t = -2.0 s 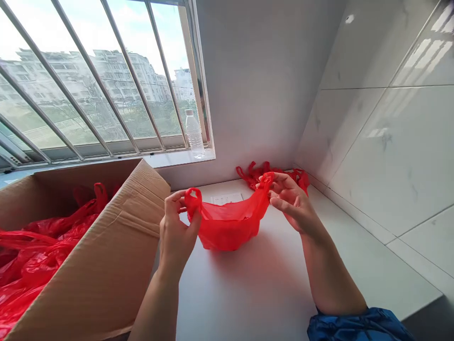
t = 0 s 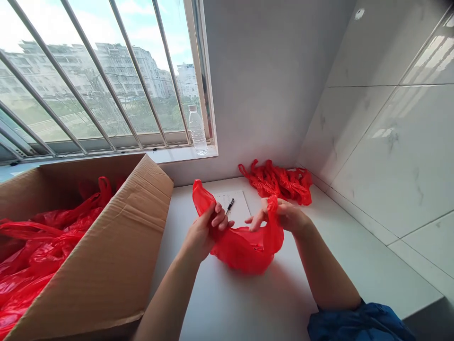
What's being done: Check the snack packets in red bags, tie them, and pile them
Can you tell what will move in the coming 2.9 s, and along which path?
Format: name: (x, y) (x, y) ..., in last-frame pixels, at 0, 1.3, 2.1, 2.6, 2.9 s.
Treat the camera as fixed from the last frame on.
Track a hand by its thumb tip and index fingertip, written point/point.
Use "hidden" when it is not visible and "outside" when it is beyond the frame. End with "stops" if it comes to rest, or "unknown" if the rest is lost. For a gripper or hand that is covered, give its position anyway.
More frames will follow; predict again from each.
red plastic bag of snacks: (243, 246) (241, 256) (237, 250) (234, 248) (236, 255)
left hand: (217, 203)/(217, 215) (229, 214)/(235, 214) (224, 225)/(231, 219) (214, 210)/(214, 206) (198, 231)/(193, 220)
right hand: (271, 209)/(270, 220) (239, 202)/(223, 210) (234, 234)/(232, 232) (258, 240)/(256, 241) (281, 256)/(279, 255)

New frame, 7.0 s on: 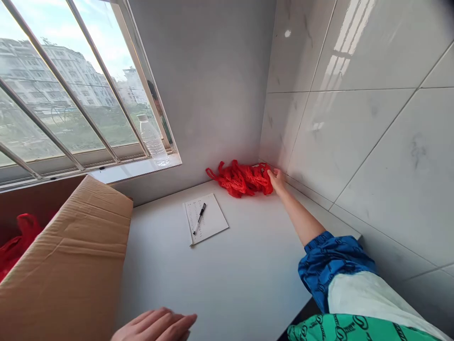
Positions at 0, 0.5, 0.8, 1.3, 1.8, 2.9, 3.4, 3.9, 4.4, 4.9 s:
red plastic bag of snacks: (265, 179) (277, 181) (232, 203) (210, 238) (210, 240) (208, 238) (205, 236) (205, 236) (200, 253) (212, 245)
right hand: (271, 171)/(272, 169) (282, 176)/(280, 179) (243, 195)/(237, 194) (218, 240)/(211, 231) (219, 237)/(215, 229) (217, 245)/(214, 226) (217, 241)/(214, 230) (216, 241)/(213, 230) (219, 236)/(218, 223) (222, 228)/(223, 231)

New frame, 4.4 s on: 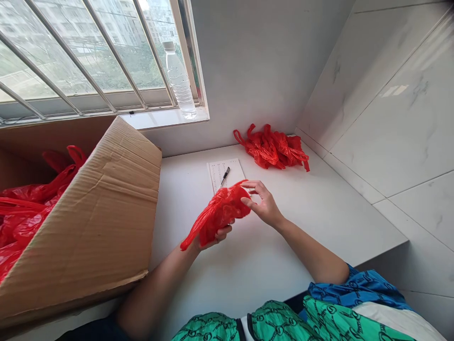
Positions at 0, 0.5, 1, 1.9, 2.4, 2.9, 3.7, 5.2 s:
red plastic bag of snacks: (222, 212) (235, 207) (237, 209) (232, 212) (231, 216) (234, 226) (254, 218) (243, 228)
left hand: (221, 203)/(233, 214) (202, 195)/(230, 203) (219, 203)/(224, 212) (222, 206)/(225, 202) (208, 208)/(209, 213) (228, 214)/(230, 214) (219, 247)/(223, 255) (232, 231)/(227, 240)
right hand: (243, 201)/(241, 187) (246, 194)/(245, 197) (246, 193)/(247, 198) (244, 211)/(242, 203) (264, 203)/(264, 204) (244, 215)/(250, 216) (285, 180)/(283, 178) (242, 218)/(239, 217)

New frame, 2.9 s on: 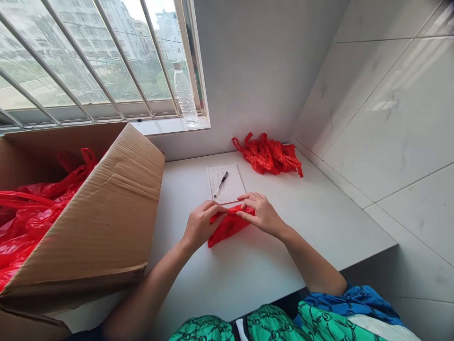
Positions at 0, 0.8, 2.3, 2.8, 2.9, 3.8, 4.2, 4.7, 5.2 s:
red plastic bag of snacks: (231, 223) (248, 215) (239, 227) (237, 228) (238, 228) (237, 227) (233, 225) stops
dark red snack packet: hidden hidden hidden (244, 204) (240, 205) (238, 208) (237, 211) (236, 213) hidden
left hand: (225, 212)/(228, 213) (216, 240)/(219, 249) (229, 230)/(224, 238) (224, 223)/(223, 219) (224, 225)/(224, 218) (228, 212)/(225, 222) (217, 218)/(217, 214) (220, 219)/(221, 208) (216, 219)/(216, 213)
right hand: (240, 213)/(246, 215) (279, 182)/(277, 181) (239, 218)/(237, 217) (240, 210)/(239, 204) (239, 212)/(240, 203) (241, 207)/(237, 203) (245, 211)/(237, 207) (244, 211)/(243, 213) (241, 217)/(239, 210)

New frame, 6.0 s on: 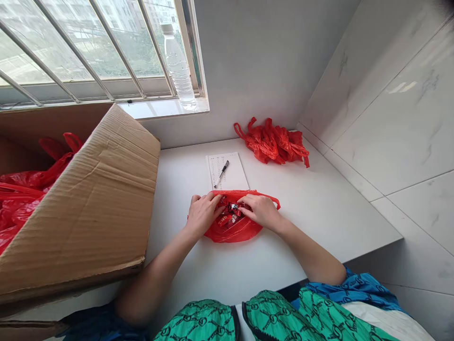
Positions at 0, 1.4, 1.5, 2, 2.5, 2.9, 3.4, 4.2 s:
red snack packet with white print: hidden hidden hidden hidden hidden (237, 217) (237, 217) (238, 207)
left hand: (224, 204)/(223, 202) (229, 198)/(227, 204) (230, 200)/(227, 205) (230, 199)/(227, 206) (226, 209)/(226, 205) (233, 228)/(229, 218) (233, 228)/(231, 216) (235, 211)/(236, 204)
right hand: (241, 208)/(239, 205) (240, 206)/(236, 203) (240, 205)/(236, 203) (241, 202)/(235, 205) (243, 203)/(237, 201) (250, 224)/(249, 220) (246, 220)/(239, 215) (251, 205)/(247, 207)

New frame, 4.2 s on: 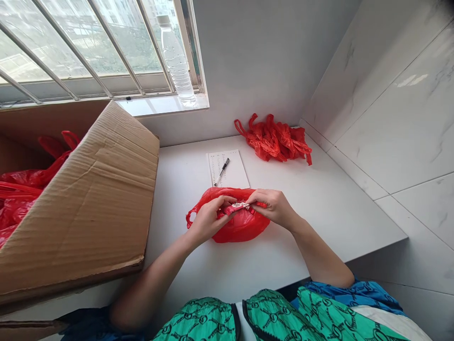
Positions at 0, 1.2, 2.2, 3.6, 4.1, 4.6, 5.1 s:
red plastic bag of snacks: (236, 219) (238, 208) (224, 206) (224, 215) (227, 210) (226, 214) (227, 214)
left hand: (235, 210)/(236, 203) (185, 213)/(179, 216) (227, 185)/(235, 167) (184, 183)/(181, 178) (223, 203)/(222, 186) (224, 211)/(224, 189) (226, 212)/(225, 191)
right hand: (251, 204)/(246, 207) (289, 180)/(293, 182) (218, 179)/(208, 165) (262, 230)/(266, 234) (227, 225)/(225, 183) (224, 222)/(222, 191) (225, 220)/(223, 192)

